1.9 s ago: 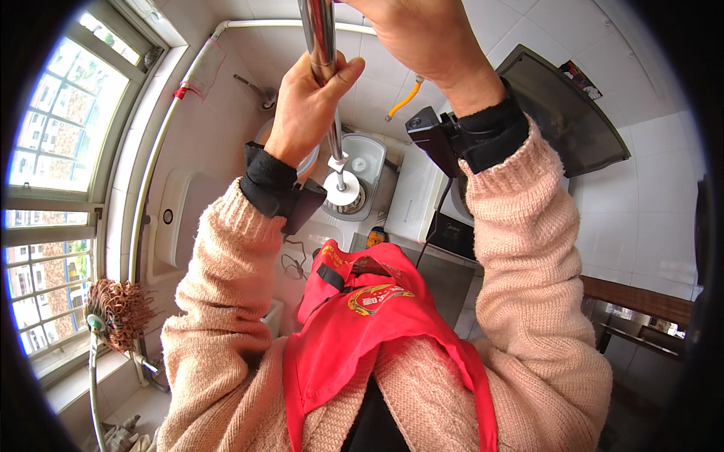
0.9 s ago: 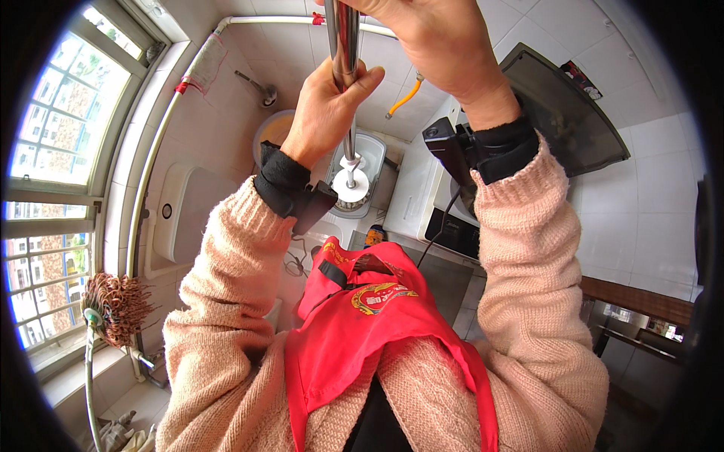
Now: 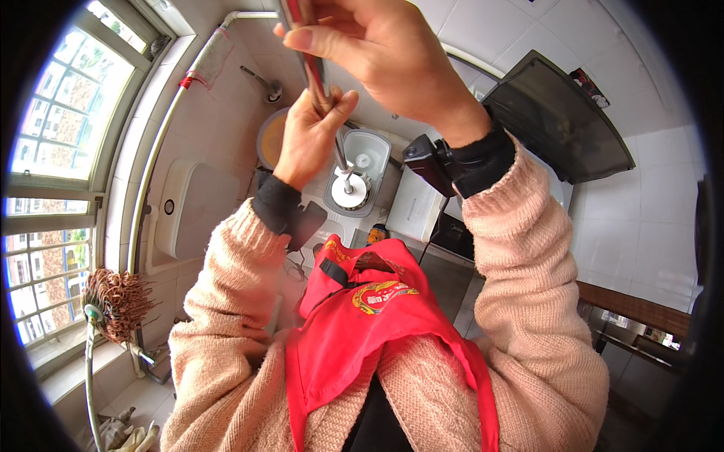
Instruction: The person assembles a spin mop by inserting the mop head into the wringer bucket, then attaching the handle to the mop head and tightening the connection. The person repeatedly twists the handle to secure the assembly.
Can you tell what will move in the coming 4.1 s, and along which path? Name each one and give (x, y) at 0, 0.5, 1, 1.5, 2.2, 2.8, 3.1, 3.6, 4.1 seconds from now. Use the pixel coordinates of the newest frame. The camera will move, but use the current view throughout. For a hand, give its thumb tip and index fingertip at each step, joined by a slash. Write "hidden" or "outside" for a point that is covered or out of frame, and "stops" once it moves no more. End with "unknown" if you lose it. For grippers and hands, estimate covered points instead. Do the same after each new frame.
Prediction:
spin mop with steel pole and white grip: (325, 113) (367, 118) (377, 118) (372, 119) (391, 119) (380, 118) (379, 124) (385, 122) (396, 121)
left hand: (355, 97)/(339, 107) (388, 121)/(374, 126) (397, 129)/(382, 132) (389, 143)/(376, 146) (414, 139)/(396, 139) (405, 137)/(383, 138) (406, 139)/(386, 139) (408, 145)/(386, 141) (423, 139)/(390, 142)
right hand: (298, 37)/(286, 16) (369, 82)/(364, 63) (370, 78)/(369, 61) (363, 63)/(362, 43) outside/(407, 13) outside outside outside unknown

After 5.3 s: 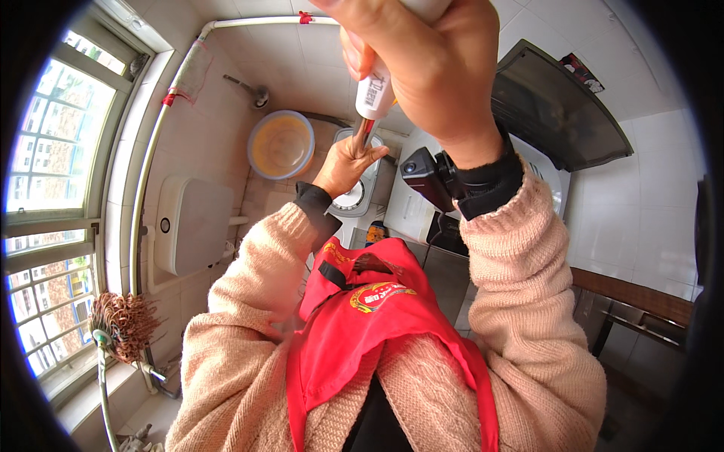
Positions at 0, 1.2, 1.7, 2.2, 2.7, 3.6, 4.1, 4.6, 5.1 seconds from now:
spin mop with steel pole and white grip: (365, 131) (352, 164) (361, 135) (348, 154) (351, 129) (337, 161) (350, 127) (340, 158) (348, 118)
left hand: (385, 151)/(374, 134) (368, 169)/(367, 148) (395, 151)/(391, 131) (367, 160)/(369, 144) (389, 147)/(386, 128) (361, 165)/(358, 155) (388, 144)/(383, 123) (363, 171)/(365, 155) (387, 138)/(371, 136)
right hand: outside/(340, 10) (328, 150)/(340, 149) (325, 82)/(344, 84) (320, 140)/(335, 143) (319, 80)/(333, 80) (315, 158)/(325, 154) (307, 79)/(327, 86) (313, 160)/(324, 157) (307, 65)/(324, 69)

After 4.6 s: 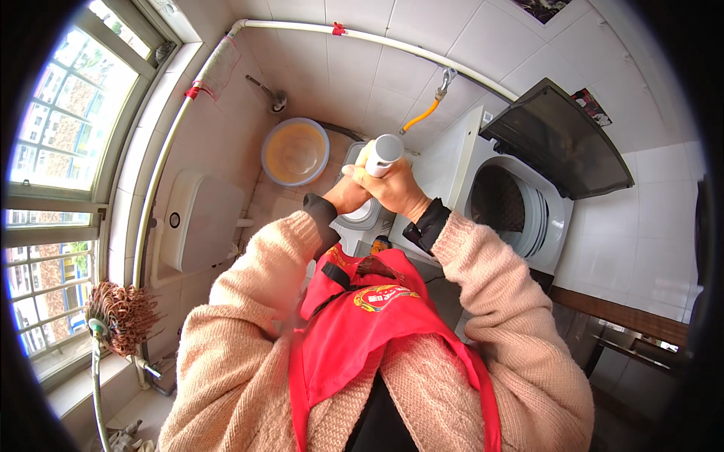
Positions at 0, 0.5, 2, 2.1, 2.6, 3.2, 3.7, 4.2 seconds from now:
spin mop with steel pole and white grip: (371, 173) (399, 139) (374, 180) (380, 173) (385, 176) (421, 156) (383, 169) (409, 172)
left hand: (388, 187)/(391, 173) (425, 161)/(408, 156) (396, 184)/(397, 161) (404, 178)/(401, 154) (412, 182)/(411, 155) (451, 180)/(442, 146) (404, 175)/(405, 147) (435, 186)/(431, 151)
right hand: (349, 172)/(360, 171) (385, 88)/(397, 94) (359, 170)/(372, 170) (364, 158)/(374, 157) (365, 165)/(384, 164) (404, 112)/(428, 124) (358, 153)/(377, 156) (383, 151)/(407, 145)

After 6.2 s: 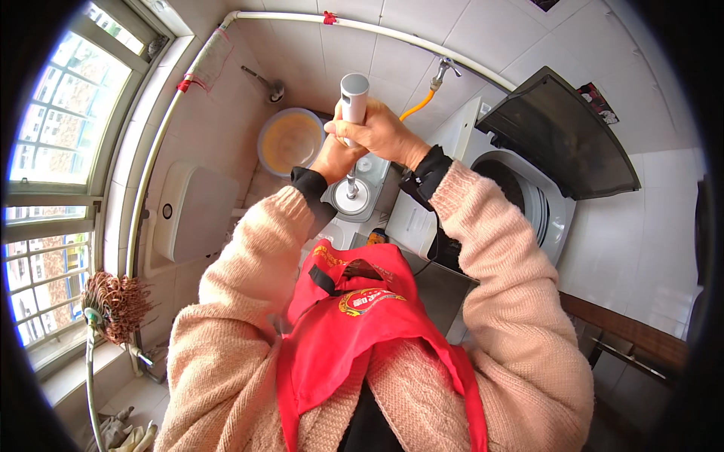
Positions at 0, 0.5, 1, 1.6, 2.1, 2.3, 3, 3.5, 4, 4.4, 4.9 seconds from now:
spin mop with steel pole and white grip: (351, 140) (379, 129) (367, 158) (359, 170) (367, 164) (361, 171) (373, 171) (380, 164) (367, 173) stops
left hand: (376, 143)/(371, 124) (413, 144)/(406, 109) (399, 162)/(396, 136) (383, 179)/(378, 158) (401, 171)/(399, 130) (381, 179)/(378, 153) (395, 175)/(392, 145) (407, 178)/(405, 141) (390, 182)/(388, 162) (394, 172)/(394, 145) (397, 176)/(391, 135)
right hand: (327, 125)/(334, 125) (359, 97)/(365, 93) (341, 141)/(351, 140) (335, 172)/(348, 169) (330, 149)/(356, 143) (335, 176)/(351, 165) (341, 170)/(357, 162) (355, 152)/(378, 146) (341, 179)/(357, 173) (340, 149)/(355, 148) (340, 166)/(368, 158)

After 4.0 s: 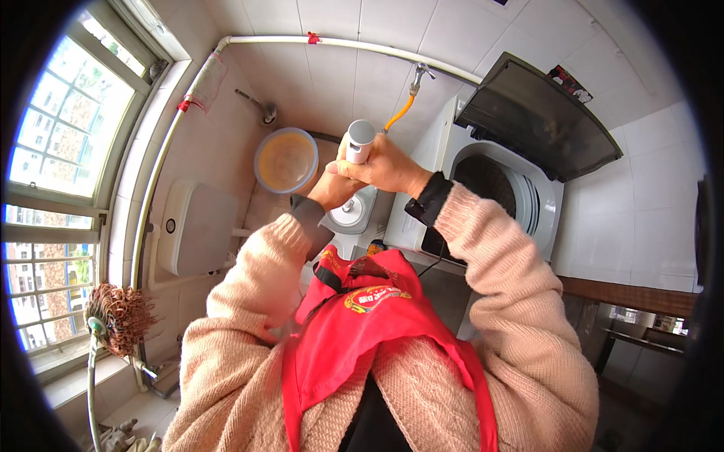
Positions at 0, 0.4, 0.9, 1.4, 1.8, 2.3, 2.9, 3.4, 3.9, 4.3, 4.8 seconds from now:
spin mop with steel pole and white grip: (354, 165) (352, 158) (351, 154) (350, 165) (346, 155) (342, 154) (334, 163) stops
left hand: (377, 175)/(374, 157) (378, 162)/(376, 139) (380, 161)/(372, 128) (371, 176)/(367, 155) (380, 159)/(377, 134) (368, 169)/(361, 140) (359, 167)/(344, 173) (366, 163)/(353, 169) stops
right hand: (330, 168)/(345, 163) (326, 137)/(339, 136) (325, 142)/(349, 137) (338, 170)/(342, 160) (314, 132)/(336, 131) (311, 147)/(328, 146) (416, 82)/(419, 81) (417, 89)/(432, 77) (414, 88)/(423, 83) stops

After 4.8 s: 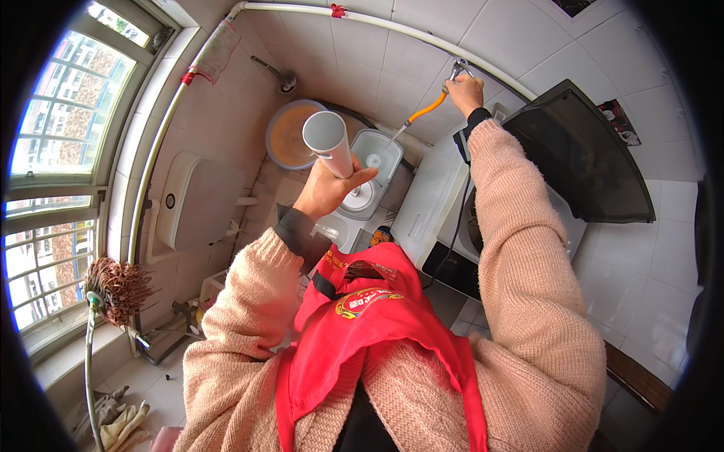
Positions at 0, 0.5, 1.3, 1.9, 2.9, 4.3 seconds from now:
spin mop with steel pole and white grip: (343, 171) (341, 175) (297, 198) (317, 196) (343, 199) (334, 193)
left hand: (373, 175)/(358, 176) (371, 179)/(354, 182) (383, 194)/(352, 180) (370, 199)/(369, 163) (374, 205)/(375, 175) (351, 200)/(352, 169)
right hand: (446, 82)/(455, 81) (416, 75)/(430, 80) (148, 143)/(195, 169) (255, 178)/(275, 181) (310, 203)/(327, 204) (307, 200)/(316, 195)

